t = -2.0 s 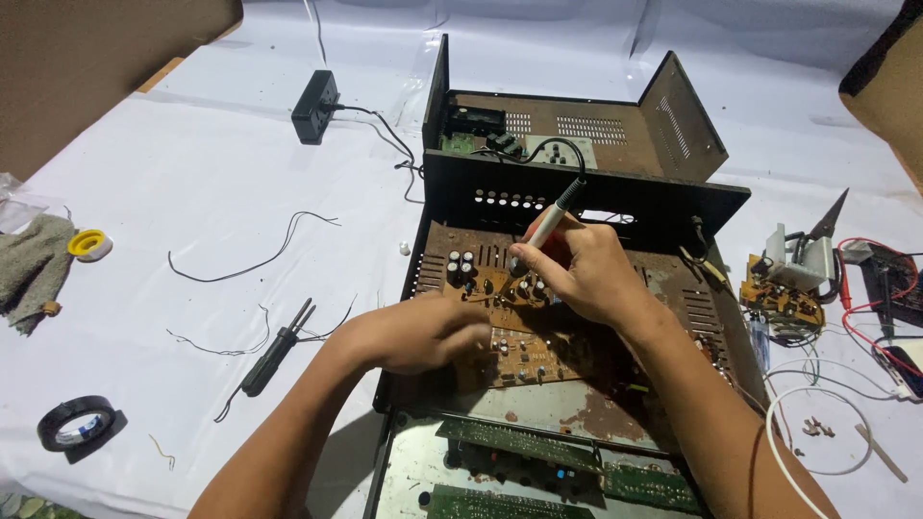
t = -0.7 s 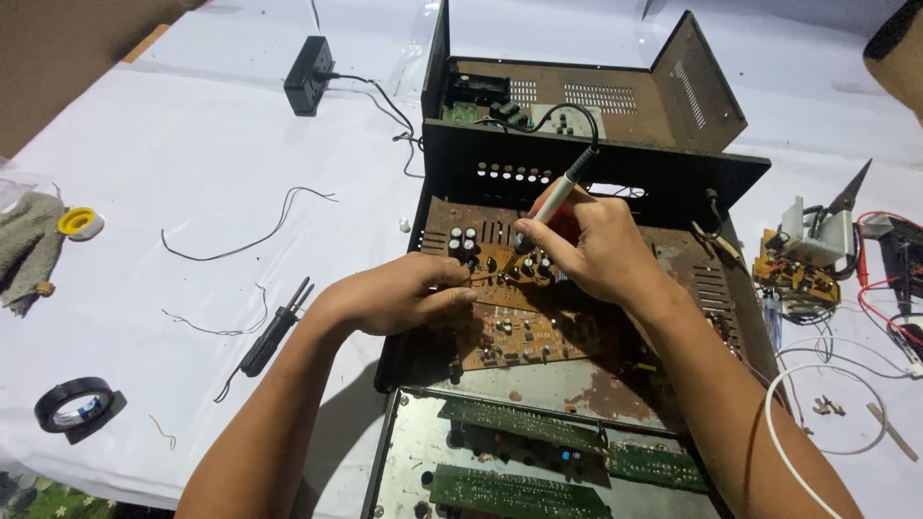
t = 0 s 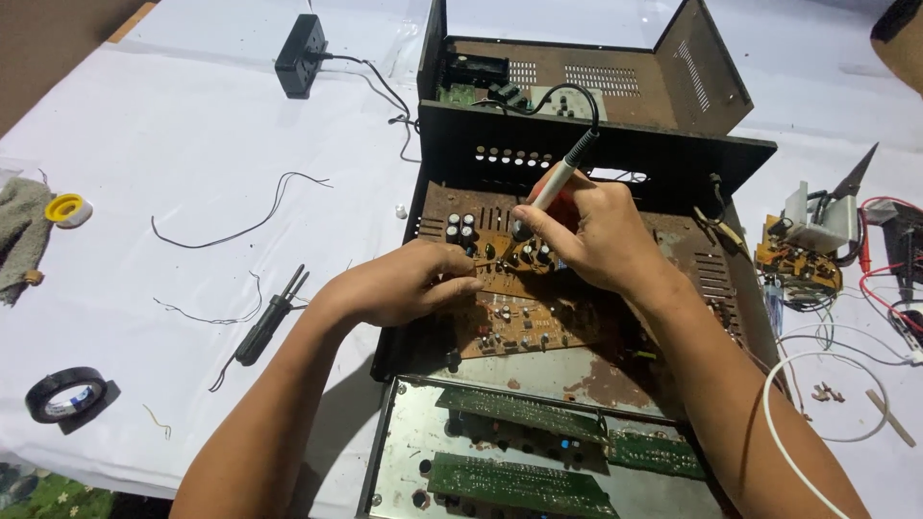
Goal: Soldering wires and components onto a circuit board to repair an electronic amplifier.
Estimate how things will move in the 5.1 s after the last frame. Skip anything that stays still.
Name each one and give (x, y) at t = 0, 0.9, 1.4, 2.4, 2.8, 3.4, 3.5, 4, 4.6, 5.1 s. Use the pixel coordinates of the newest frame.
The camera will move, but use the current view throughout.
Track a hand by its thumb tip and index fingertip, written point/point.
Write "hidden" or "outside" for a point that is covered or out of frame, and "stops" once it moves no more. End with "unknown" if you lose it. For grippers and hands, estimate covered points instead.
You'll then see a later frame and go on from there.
grey and white soldering iron: (549, 192) (547, 191) (550, 190) (549, 191) (548, 191) (546, 195) (549, 191) (566, 180) (548, 192) (548, 192)
left hand: (474, 281)/(482, 288) (489, 296)/(490, 295) (485, 293)/(488, 297) (491, 306)/(489, 308) (497, 306)/(492, 311) (496, 304)/(493, 314) (494, 306)/(492, 317) (498, 307)/(471, 325) (505, 305)/(477, 320) (504, 299)/(460, 316)

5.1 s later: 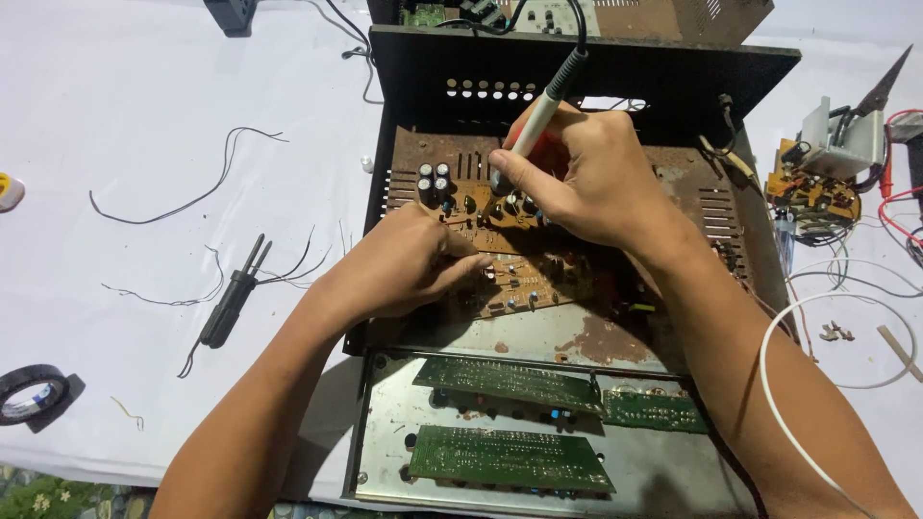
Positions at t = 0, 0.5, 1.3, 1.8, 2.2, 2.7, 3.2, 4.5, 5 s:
left hand: (488, 259)/(440, 280) (493, 266)/(477, 280) (487, 262)/(437, 280) (487, 263)/(441, 284) (487, 266)/(439, 286) (488, 267)/(456, 285) (488, 270)/(451, 289) (464, 289)/(442, 290) (462, 289)/(437, 296)

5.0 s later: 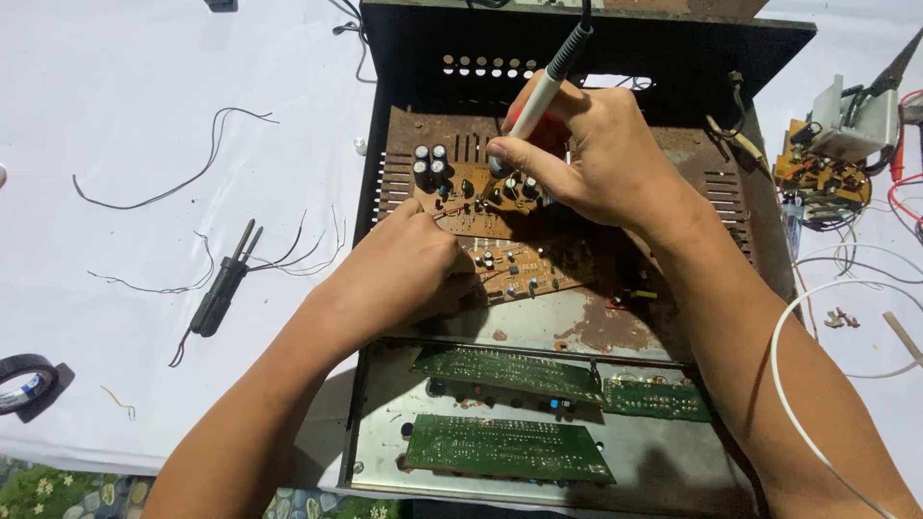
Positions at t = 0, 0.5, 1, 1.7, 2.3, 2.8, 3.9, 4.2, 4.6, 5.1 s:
left hand: (460, 275)/(433, 282) (464, 277)/(436, 285) (466, 278)/(434, 280) (475, 274)/(434, 291) (479, 280)/(435, 289) (479, 276)/(452, 282) (461, 274)/(436, 294) stops

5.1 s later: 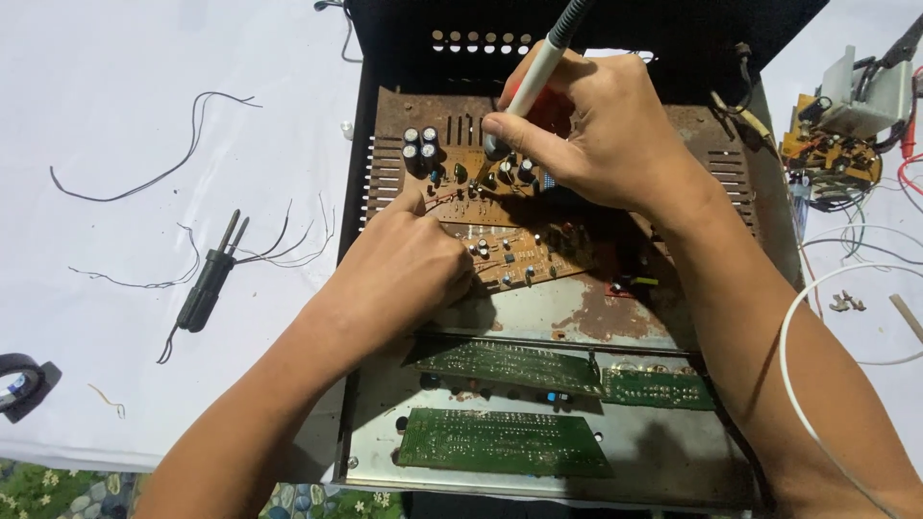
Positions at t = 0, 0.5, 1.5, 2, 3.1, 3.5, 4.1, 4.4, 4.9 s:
grey and white soldering iron: (531, 82) (546, 67) (588, 25) (411, 117) (462, 113) (475, 119) stops
thin red wire: (440, 202) (440, 199) (504, 238) hidden (316, 129) (336, 140) (384, 159) (409, 158) (420, 156)
left hand: (461, 265)/(427, 284) (459, 259)/(429, 278) (491, 249)/(501, 251) (493, 320)/(447, 323) (297, 113)/(299, 164) (315, 129)/(314, 173) (315, 98)/(322, 142) (322, 100)/(330, 141) (309, 92)/(319, 133)
right hand: (486, 120)/(511, 113) (496, 101)/(523, 95) (582, 61)/(597, 46) (444, 103)/(447, 120) (470, 118)/(457, 87) (482, 167)/(466, 138) (467, 167)/(452, 154) (515, 169)/(512, 159) (574, 133)/(572, 135)

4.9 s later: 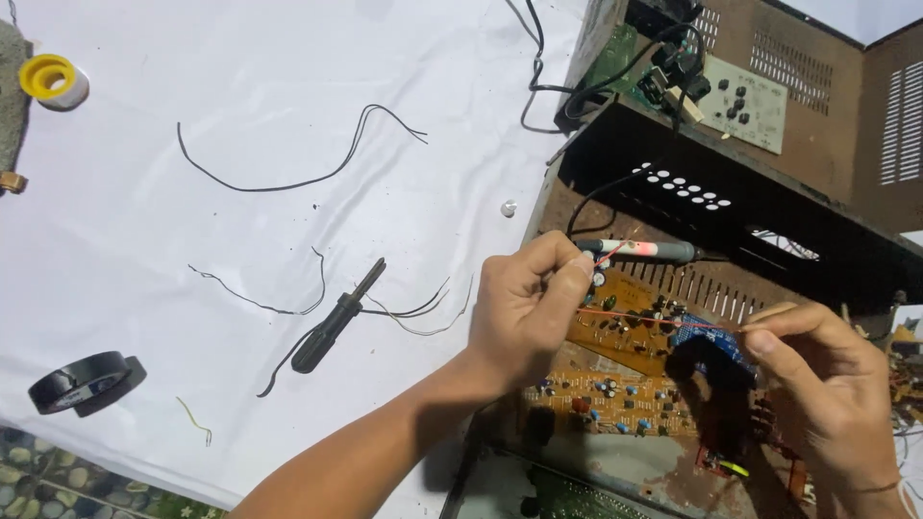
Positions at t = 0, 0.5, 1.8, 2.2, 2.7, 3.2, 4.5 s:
thin red wire: (620, 314) (617, 308) (685, 312) (669, 315) (677, 325) (693, 325) (685, 333)
left hand: (586, 261)/(576, 302) (546, 232)/(545, 279) (643, 334)/(640, 321) (633, 315)/(623, 321) (632, 327)/(638, 324) (640, 336)/(652, 331) (629, 333)/(649, 339)
right hand: (756, 337)/(753, 338) (778, 348)/(768, 345) (709, 317)/(721, 295) (691, 321)/(705, 317) (705, 332)/(714, 327) (748, 335)/(759, 320) (716, 339)/(706, 353)

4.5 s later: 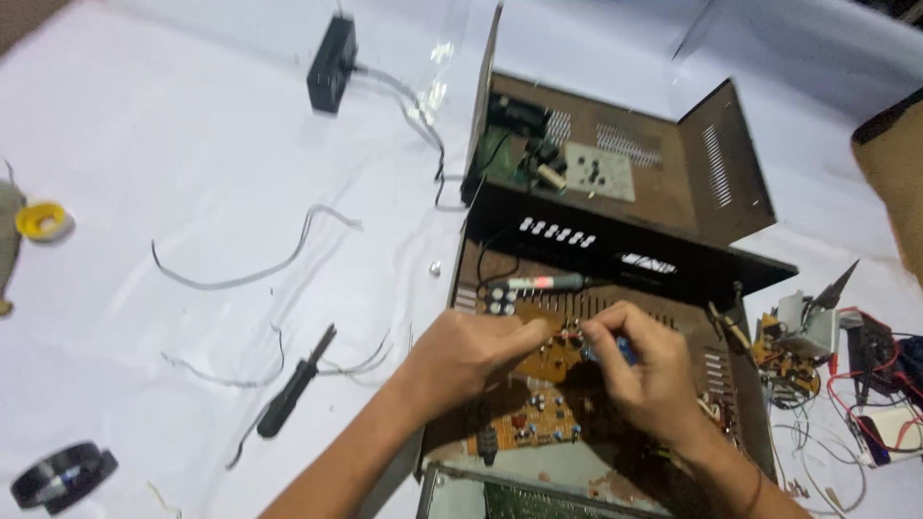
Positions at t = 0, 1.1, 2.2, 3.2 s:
thin red wire: (567, 329) (576, 347) (581, 354) (559, 334)
left hand: (529, 339)/(540, 337) (551, 353)/(549, 347) (557, 361)/(559, 355) (535, 344)/(533, 352)
right hand: (589, 329)/(588, 343) (602, 355)/(601, 356) (603, 363)/(611, 385) (585, 339)/(573, 325)

